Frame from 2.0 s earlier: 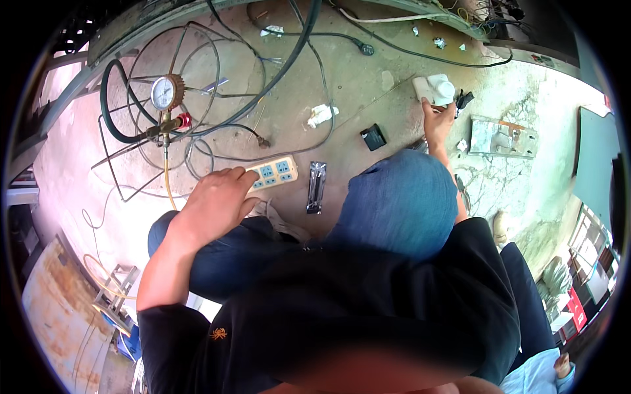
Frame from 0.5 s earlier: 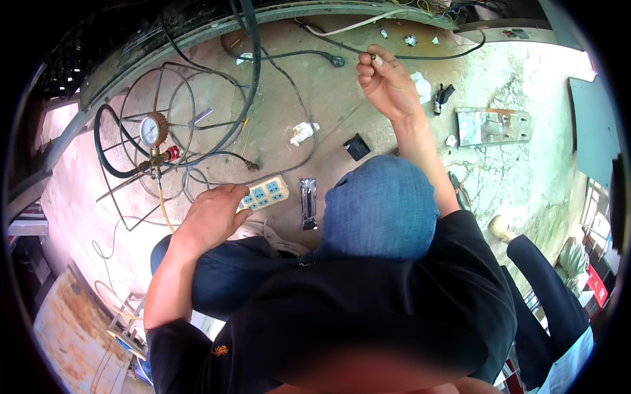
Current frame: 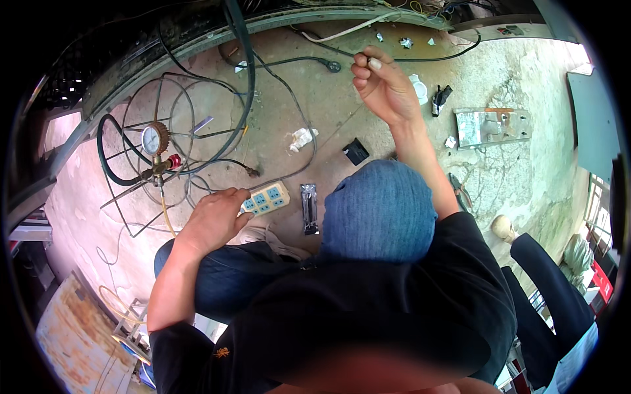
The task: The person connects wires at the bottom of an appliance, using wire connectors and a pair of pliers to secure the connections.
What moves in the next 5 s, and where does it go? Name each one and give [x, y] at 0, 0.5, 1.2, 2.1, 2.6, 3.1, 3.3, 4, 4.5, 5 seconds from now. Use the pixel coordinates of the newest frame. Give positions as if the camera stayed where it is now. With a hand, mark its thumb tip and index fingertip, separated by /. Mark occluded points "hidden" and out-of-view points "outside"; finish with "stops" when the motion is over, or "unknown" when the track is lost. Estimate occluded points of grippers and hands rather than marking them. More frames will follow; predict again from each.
small brass fitting: hidden hidden hidden hidden [45, 120] [108, 169] [130, 176] [190, 167] [188, 163] [208, 141]
tiny metal insert piece: [369, 60] [361, 57] [161, 239] [203, 165] [235, 124] [133, 221] [143, 210] [176, 179] hidden hidden
left hand: [247, 215]/[245, 199] [250, 214]/[247, 199] [250, 217]/[245, 201] [47, 101]/[44, 101] [41, 125]/[47, 111] [88, 166]/[111, 154] [108, 170]/[134, 157] [165, 156]/[191, 150] [163, 152]/[190, 148] [190, 138]/[210, 132]
right hand: [375, 63]/[365, 50] [368, 60]/[354, 49] [168, 227]/[151, 211] [147, 338]/[120, 324] [240, 112]/[238, 84] [135, 220]/[117, 200] [226, 393]/outside [181, 176]/[173, 164] [193, 163]/[182, 146] [203, 149]/[199, 132]

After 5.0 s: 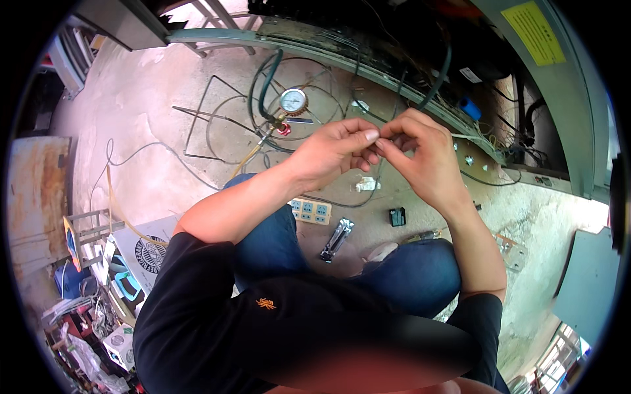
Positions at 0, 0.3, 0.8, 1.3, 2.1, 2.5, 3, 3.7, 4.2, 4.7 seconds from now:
small brass fitting: [378, 141] [348, 88] [250, 25] hidden hidden hidden hidden hidden hidden hidden
left hand: [372, 130]/[380, 137] [336, 86]/[343, 82] [242, 24]/[245, 22] [301, 27]/[305, 22] [289, 27]/[292, 17] [361, 117]/[367, 106] [372, 234]/[383, 227] [368, 197]/[379, 187] [449, 130]/[453, 119] [487, 58]/[482, 29]
right hand: [383, 143]/[386, 133] [393, 145]/[393, 127] [377, 163]/[377, 146] [382, 163]/[379, 146] [380, 166]/[388, 159] [384, 210]/[375, 168] [412, 279]/[428, 268] [369, 293]/[389, 276] [350, 310]/[374, 287] [350, 336]/[376, 317]

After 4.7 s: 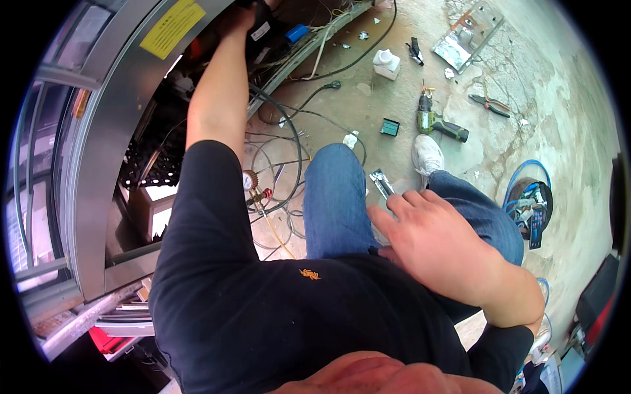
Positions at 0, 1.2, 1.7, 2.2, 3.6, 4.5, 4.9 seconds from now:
left hand: [251, 5]/[223, 6] [260, 0]/[227, 4] [236, 3]/[209, 9] [237, 18]/[217, 5] [281, 13]/[281, 12] stops
right hand: [395, 250]/[388, 219] [402, 253]/[404, 232] [396, 255]/[399, 245] [394, 252]/[398, 242] [396, 251]/[395, 226] [402, 251]/[399, 221] [402, 246]/[399, 221]

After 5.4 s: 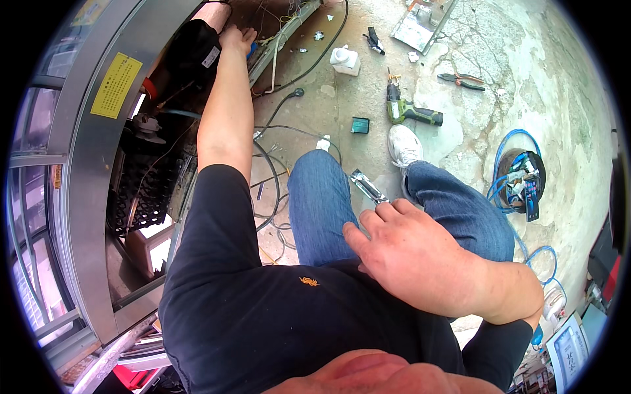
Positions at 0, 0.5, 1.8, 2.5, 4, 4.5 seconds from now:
left hand: [234, 27]/[235, 25] [237, 25]/[236, 23] [233, 23]/[234, 24] [233, 25]/[234, 24] [353, 152]/[357, 149] [283, 155]/[292, 163]
right hand: [377, 256]/[369, 234] [377, 258]/[368, 234] [379, 256]/[373, 240] [377, 256]/[372, 240] [338, 146]/[362, 144] [330, 127]/[334, 103]

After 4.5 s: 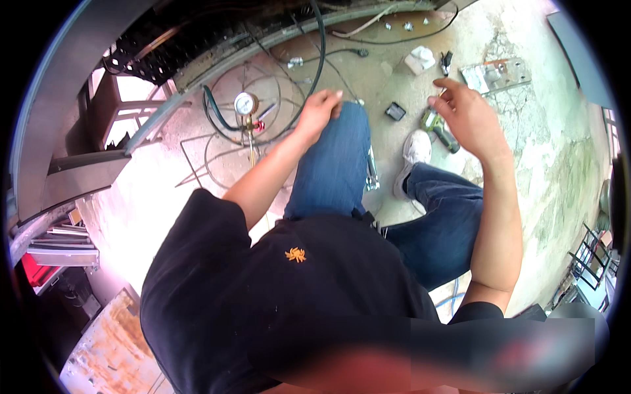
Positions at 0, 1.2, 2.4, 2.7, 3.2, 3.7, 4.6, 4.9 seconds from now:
left hand: [337, 91]/[338, 103] [210, 139]/[207, 148] stops
right hand: [432, 100]/[438, 87] [413, 114]/[416, 104] [405, 135]/[430, 137] [407, 138]/[431, 139] [408, 139]/[428, 138] [407, 134]/[407, 115] [399, 129]/[401, 112] [399, 129]/[401, 112]

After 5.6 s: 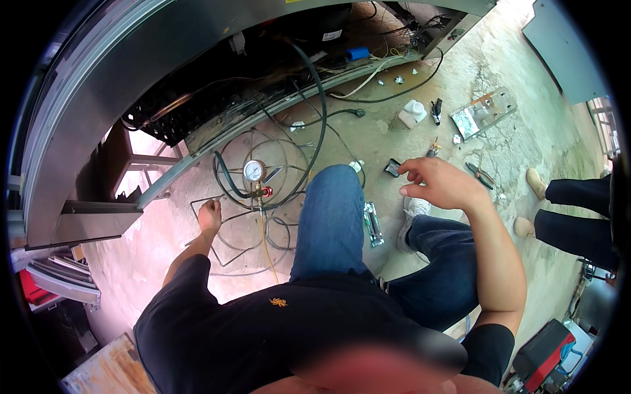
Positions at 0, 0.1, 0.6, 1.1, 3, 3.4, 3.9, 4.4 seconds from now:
left hand: [217, 199]/[215, 208] [217, 198]/[215, 208] [217, 199]/[215, 208] [216, 200]/[216, 208] [289, 76]/[284, 72] [326, 117]/[321, 115] [347, 159]/[343, 152] [311, 196]/[306, 182]
right hand: [405, 190]/[404, 173] [405, 191]/[404, 173] [392, 192]/[386, 168] [398, 197]/[396, 176] [381, 187]/[383, 158] [406, 185]/[405, 158] [337, 58]/[337, 50] [309, 2]/outside

